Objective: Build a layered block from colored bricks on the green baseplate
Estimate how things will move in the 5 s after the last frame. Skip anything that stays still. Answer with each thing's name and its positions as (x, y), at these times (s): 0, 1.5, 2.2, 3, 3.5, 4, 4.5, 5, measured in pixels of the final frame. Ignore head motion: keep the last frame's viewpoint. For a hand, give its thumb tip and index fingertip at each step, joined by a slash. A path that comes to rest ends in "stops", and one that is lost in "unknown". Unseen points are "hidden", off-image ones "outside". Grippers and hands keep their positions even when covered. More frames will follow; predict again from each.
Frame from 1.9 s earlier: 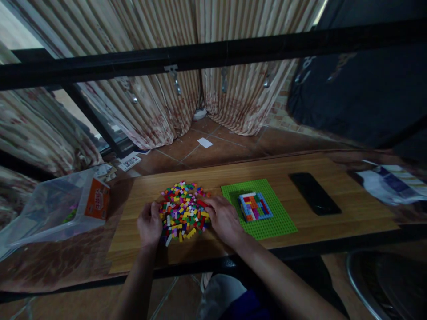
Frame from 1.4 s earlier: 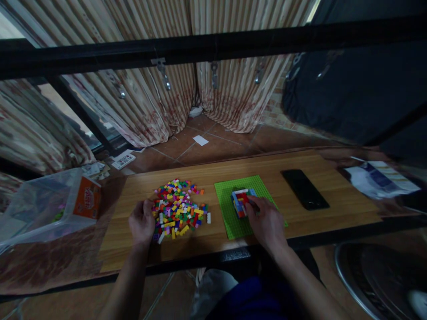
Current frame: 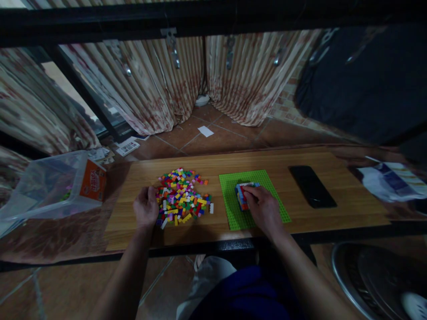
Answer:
long white brick: (211, 208) (211, 209) (232, 200) (259, 190) (246, 187) (245, 186) (248, 188) (209, 218)
right hand: (247, 193)/(241, 189) (215, 213)/(210, 210) (215, 209)/(209, 207) (263, 193)/(261, 188) (251, 186)/(248, 187) (248, 186)/(248, 183) (248, 189)/(247, 187) (210, 218)/(208, 223)

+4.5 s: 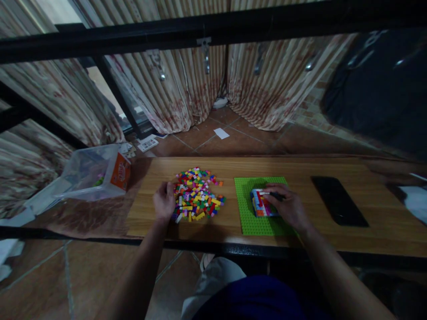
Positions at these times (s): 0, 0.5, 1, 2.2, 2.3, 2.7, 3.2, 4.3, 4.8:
long white brick: (264, 194) (222, 219) hidden (222, 211) (222, 211) (222, 211) (222, 211) hidden hidden
right hand: (265, 194)/(263, 193) (224, 219)/(221, 224) (215, 202)/(213, 205) (265, 192)/(261, 193) (267, 191)/(263, 191) (265, 185)/(264, 184) (261, 188)/(259, 190) (215, 225)/(209, 221) (219, 211)/(212, 208)

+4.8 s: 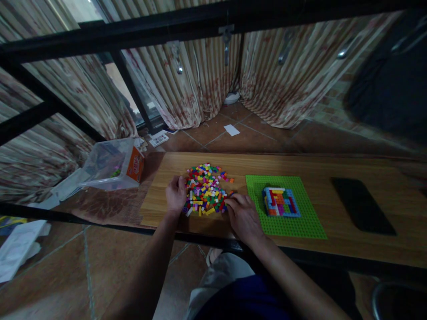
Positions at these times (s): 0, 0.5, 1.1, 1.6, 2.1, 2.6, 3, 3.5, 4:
long red brick: hidden hidden hidden (232, 199) (231, 192) (232, 202) (230, 197) (230, 192) (252, 193)
left hand: (183, 178)/(185, 185) (183, 178)/(186, 184) (183, 178)/(186, 185) (183, 178)/(186, 185) (189, 180)/(187, 179) (227, 195)/(228, 201) (228, 194)/(229, 200) (234, 198)/(232, 202) (235, 192)/(232, 194)
right hand: (230, 206)/(223, 204) (233, 204)/(229, 204) (229, 205)/(226, 197) (229, 203)/(227, 196) (228, 197)/(230, 195) (227, 205)/(225, 202) (233, 201)/(233, 203) (233, 198)/(232, 200) (259, 197)/(255, 200)

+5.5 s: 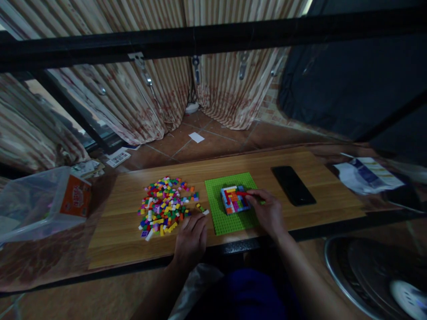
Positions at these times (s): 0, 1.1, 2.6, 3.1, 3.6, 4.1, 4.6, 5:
long white brick: (206, 212) (206, 212) (206, 212) (206, 212) (206, 212) (205, 217) (208, 215) (247, 190)
left hand: (204, 226)/(209, 219) (226, 203)/(222, 188) (227, 205)/(225, 191) (226, 205)/(224, 191) (185, 193)/(185, 183) (194, 236)/(199, 227) (193, 223)/(195, 215) (193, 222)/(195, 216)
right hand: (247, 196)/(246, 194) (247, 195)/(245, 192) (239, 188)/(239, 185) (239, 188)/(235, 187) (253, 201)/(248, 196) (208, 218)/(202, 215) (209, 215)/(207, 218) (251, 191)/(247, 190)

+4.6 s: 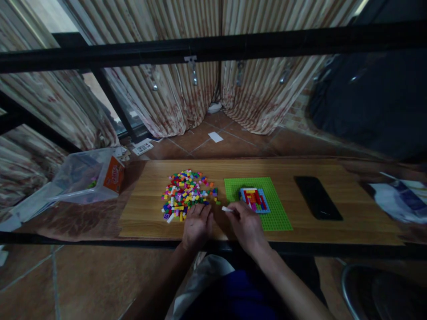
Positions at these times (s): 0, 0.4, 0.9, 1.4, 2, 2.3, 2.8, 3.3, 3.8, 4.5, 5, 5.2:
long white brick: (227, 209) (269, 192) (260, 190) (260, 192) stops
left hand: (211, 214)/(213, 207) (210, 213)/(213, 208) (209, 214)/(212, 209) (210, 214)/(212, 209) (210, 215)/(213, 210) (210, 215)/(214, 210) (209, 216)/(214, 213) (212, 227)/(212, 233) (209, 223)/(213, 229) (209, 220)/(213, 225) stops
right hand: (229, 209)/(226, 212) (272, 194)/(268, 193) (262, 191)/(258, 189) (264, 189)/(260, 189) (260, 187)/(256, 189) (259, 187)/(254, 189) (279, 187)/(271, 184) (223, 208)/(218, 206) (219, 205)/(216, 207) (268, 189)/(262, 187) (262, 189)/(257, 189) (261, 188)/(258, 189)

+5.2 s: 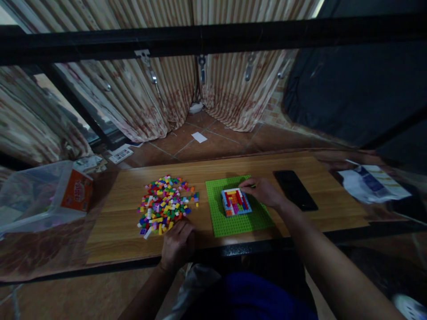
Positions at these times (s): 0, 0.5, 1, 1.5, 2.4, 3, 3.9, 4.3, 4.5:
left hand: (189, 230)/(195, 233) (191, 230)/(196, 233) (191, 231)/(195, 234) (192, 233)/(195, 236) (190, 227)/(191, 219) (188, 223)/(188, 220) (190, 222)/(191, 219) (188, 225)/(191, 220) (181, 228)/(186, 222)
right hand: (242, 189)/(239, 190) (240, 192)/(238, 191) (227, 199)/(223, 198) (203, 199)/(194, 192) (196, 224)/(193, 226) (196, 216)/(193, 215) (195, 218)/(191, 215) (202, 220)/(195, 214) (194, 234)/(186, 233)

